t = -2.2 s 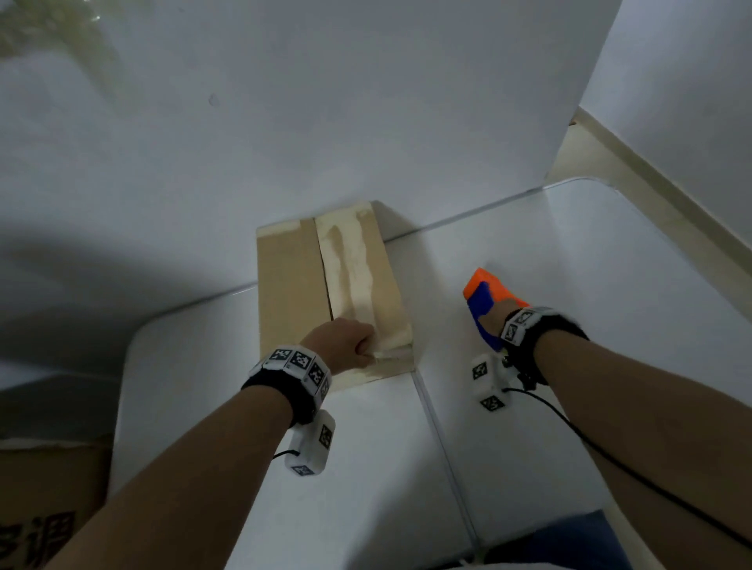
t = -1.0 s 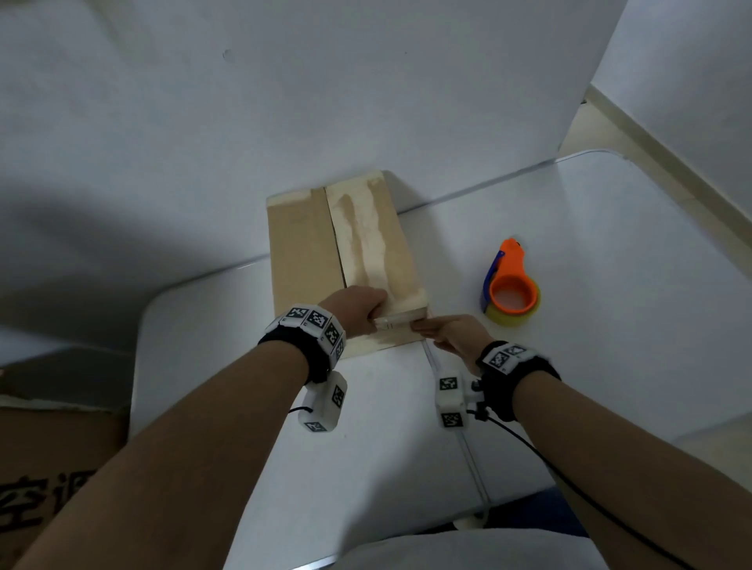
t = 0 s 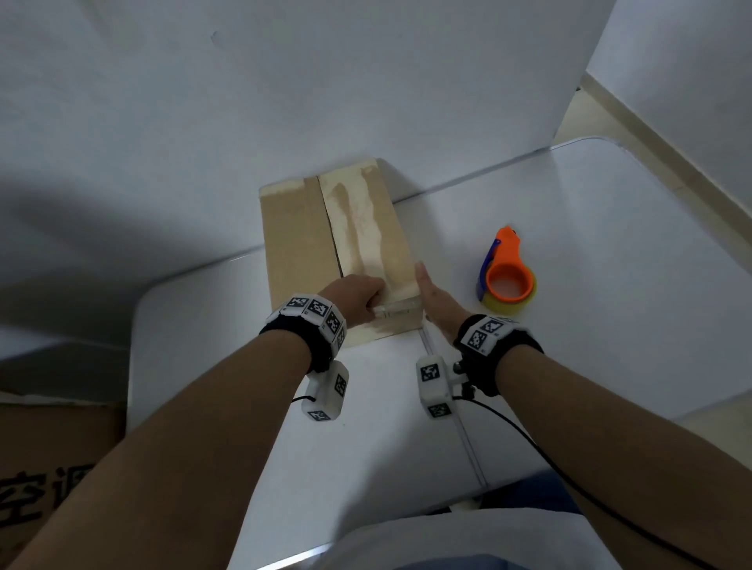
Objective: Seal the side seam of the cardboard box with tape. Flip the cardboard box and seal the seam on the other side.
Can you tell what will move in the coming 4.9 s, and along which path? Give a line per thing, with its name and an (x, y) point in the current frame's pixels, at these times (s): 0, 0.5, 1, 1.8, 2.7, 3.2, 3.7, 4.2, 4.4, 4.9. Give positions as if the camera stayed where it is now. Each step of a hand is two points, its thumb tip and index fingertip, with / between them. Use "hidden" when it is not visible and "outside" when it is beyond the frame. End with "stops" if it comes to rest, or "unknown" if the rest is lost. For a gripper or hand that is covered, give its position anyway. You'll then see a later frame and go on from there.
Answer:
small cardboard box: (337, 249) (337, 250) (337, 250) (308, 281) (321, 273) (319, 284) (347, 271) (345, 261) stops
left hand: (368, 309)/(370, 302) (370, 310)/(369, 303) (369, 307)/(369, 302) (350, 300)/(330, 304) (246, 315)/(245, 284) (308, 299)/(286, 315) (299, 278)/(286, 270) (294, 262)/(281, 261) (283, 264)/(269, 245) (303, 261)/(307, 233)
right hand: (415, 262)/(406, 276) (412, 281)/(413, 295) (401, 282)/(403, 283) (388, 325)/(382, 321) (409, 284)/(406, 264) (416, 264)/(407, 252) (439, 277)/(443, 278) (455, 262)/(458, 263) (478, 267)/(509, 264) (484, 291)/(493, 291)

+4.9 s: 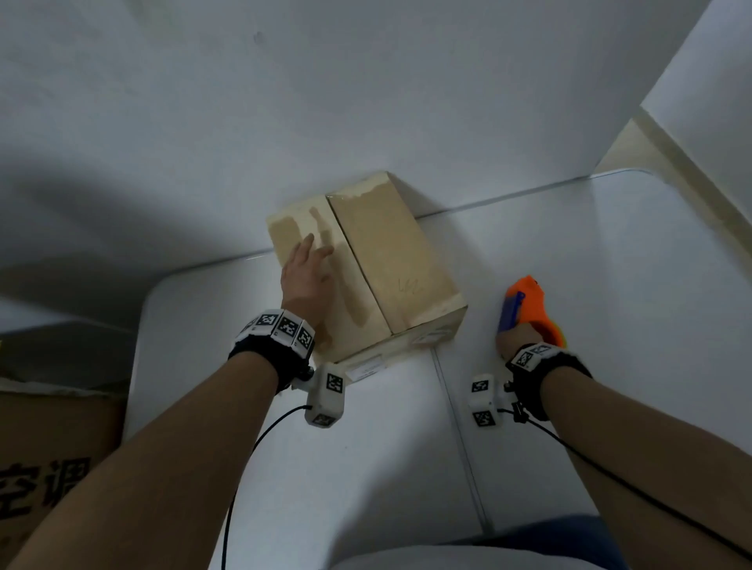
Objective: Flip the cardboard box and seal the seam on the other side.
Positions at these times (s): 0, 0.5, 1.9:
orange and blue tape dispenser: (529, 311) (510, 241) (390, 357)
left hand: (323, 276)/(329, 246) (349, 251)/(357, 239) (281, 325)/(281, 328)
right hand: (507, 325)/(515, 325) (513, 226)/(500, 260) (374, 338)/(417, 343)

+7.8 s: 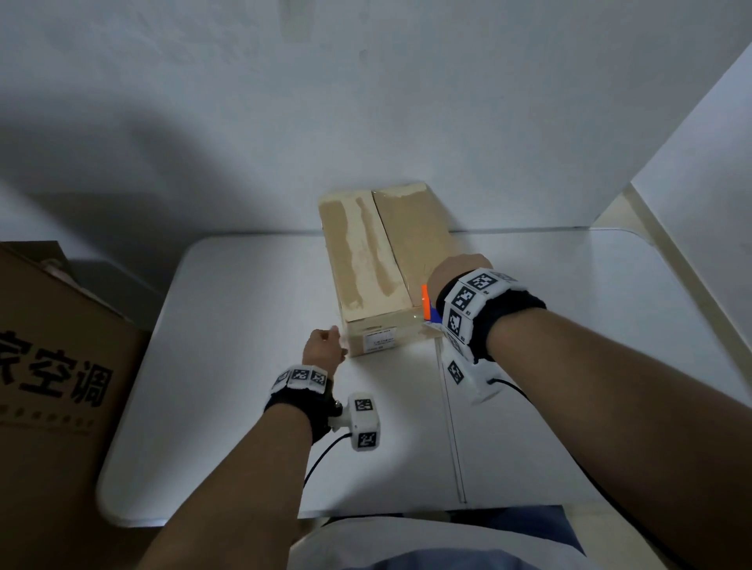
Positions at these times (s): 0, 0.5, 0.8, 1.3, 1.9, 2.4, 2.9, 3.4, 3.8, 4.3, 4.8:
small cardboard box: (388, 264) (388, 264) (388, 265) (390, 262) (365, 258) (366, 261) (369, 263) (372, 260) (370, 257) (373, 253) (377, 255)
orange and blue tape dispenser: hidden hidden hidden (455, 304) (413, 313) (417, 319) (460, 322) (485, 317) (477, 319) (493, 319) (505, 334)
left hand: (333, 323)/(339, 337) (327, 306)/(344, 322) (357, 305)/(345, 318) (385, 315)/(377, 307) (364, 318)/(359, 307) (364, 319)/(358, 307) (364, 318)/(357, 305) (379, 321)/(369, 301) (398, 320)/(390, 308) (430, 317)/(425, 307) (430, 318)/(425, 308)

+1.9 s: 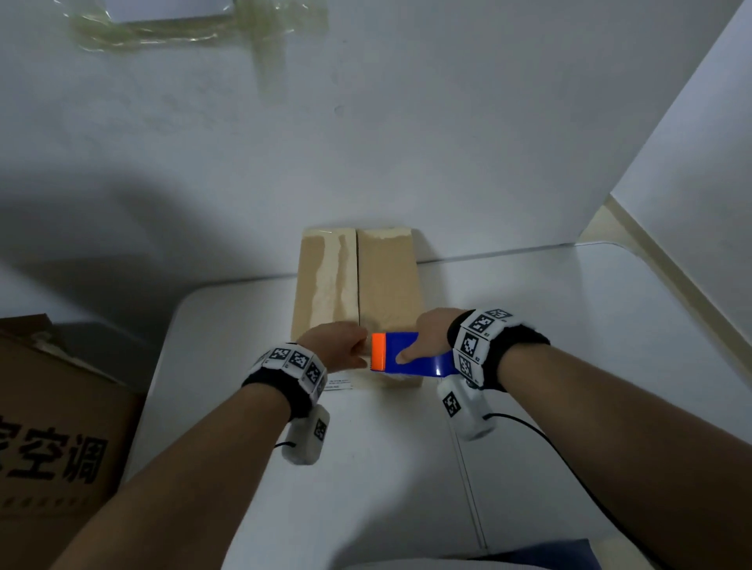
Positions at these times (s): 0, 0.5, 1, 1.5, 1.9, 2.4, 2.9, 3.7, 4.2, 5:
orange and blue tape dispenser: (410, 355) (414, 361) (457, 361) (483, 351) (475, 353) (490, 351) (504, 366) (498, 333) (524, 328) (527, 338)
left hand: (362, 361)/(355, 350) (362, 362)/(355, 350) (362, 360)/(354, 349) (377, 362)/(366, 342) (396, 359)/(387, 348) (428, 353)/(421, 344) (428, 354)/(422, 345) (428, 355)/(418, 345) (427, 352)/(416, 344) (377, 368)/(378, 326)
right hand: (396, 359)/(432, 349) (401, 364)/(433, 356) (443, 364)/(480, 354) (470, 353)/(498, 346) (464, 355)/(492, 352) (480, 355)/(507, 345) (495, 376)/(525, 368) (488, 334)/(503, 343) (501, 344)/(505, 327) (434, 346)/(421, 342)

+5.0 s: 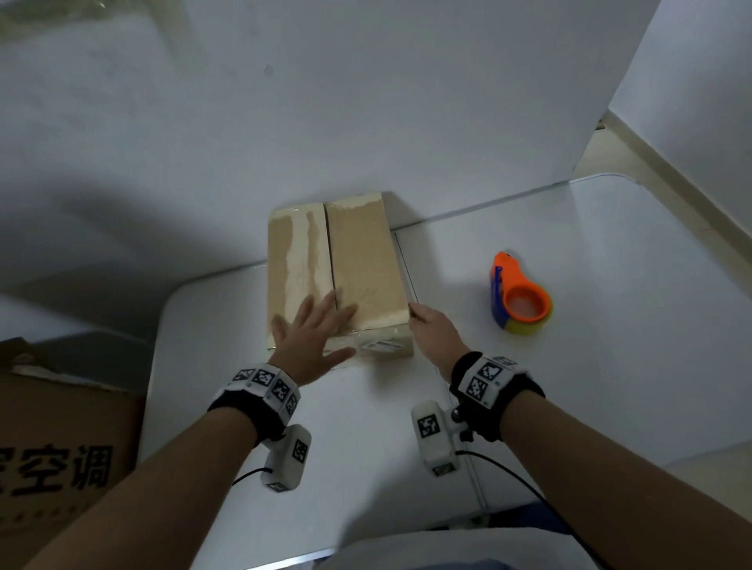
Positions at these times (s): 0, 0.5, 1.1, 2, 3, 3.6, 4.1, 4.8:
small cardboard box: (337, 276) (335, 277) (334, 283) (334, 280) (334, 279) (336, 283) (351, 288) (343, 284)
left hand: (355, 349)/(352, 305) (352, 348)/(354, 306) (338, 332)/(312, 286) (314, 321)/(287, 297) (333, 339)/(313, 335) (291, 318)/(283, 331) (335, 314)/(326, 333) (278, 305)/(248, 320)
right hand: (413, 318)/(402, 315) (404, 310)/(403, 317) (403, 315)/(411, 344) (402, 304)/(408, 331) (411, 305)/(410, 303) (414, 305)/(411, 303) (404, 322)/(412, 327) (414, 315)/(424, 318)

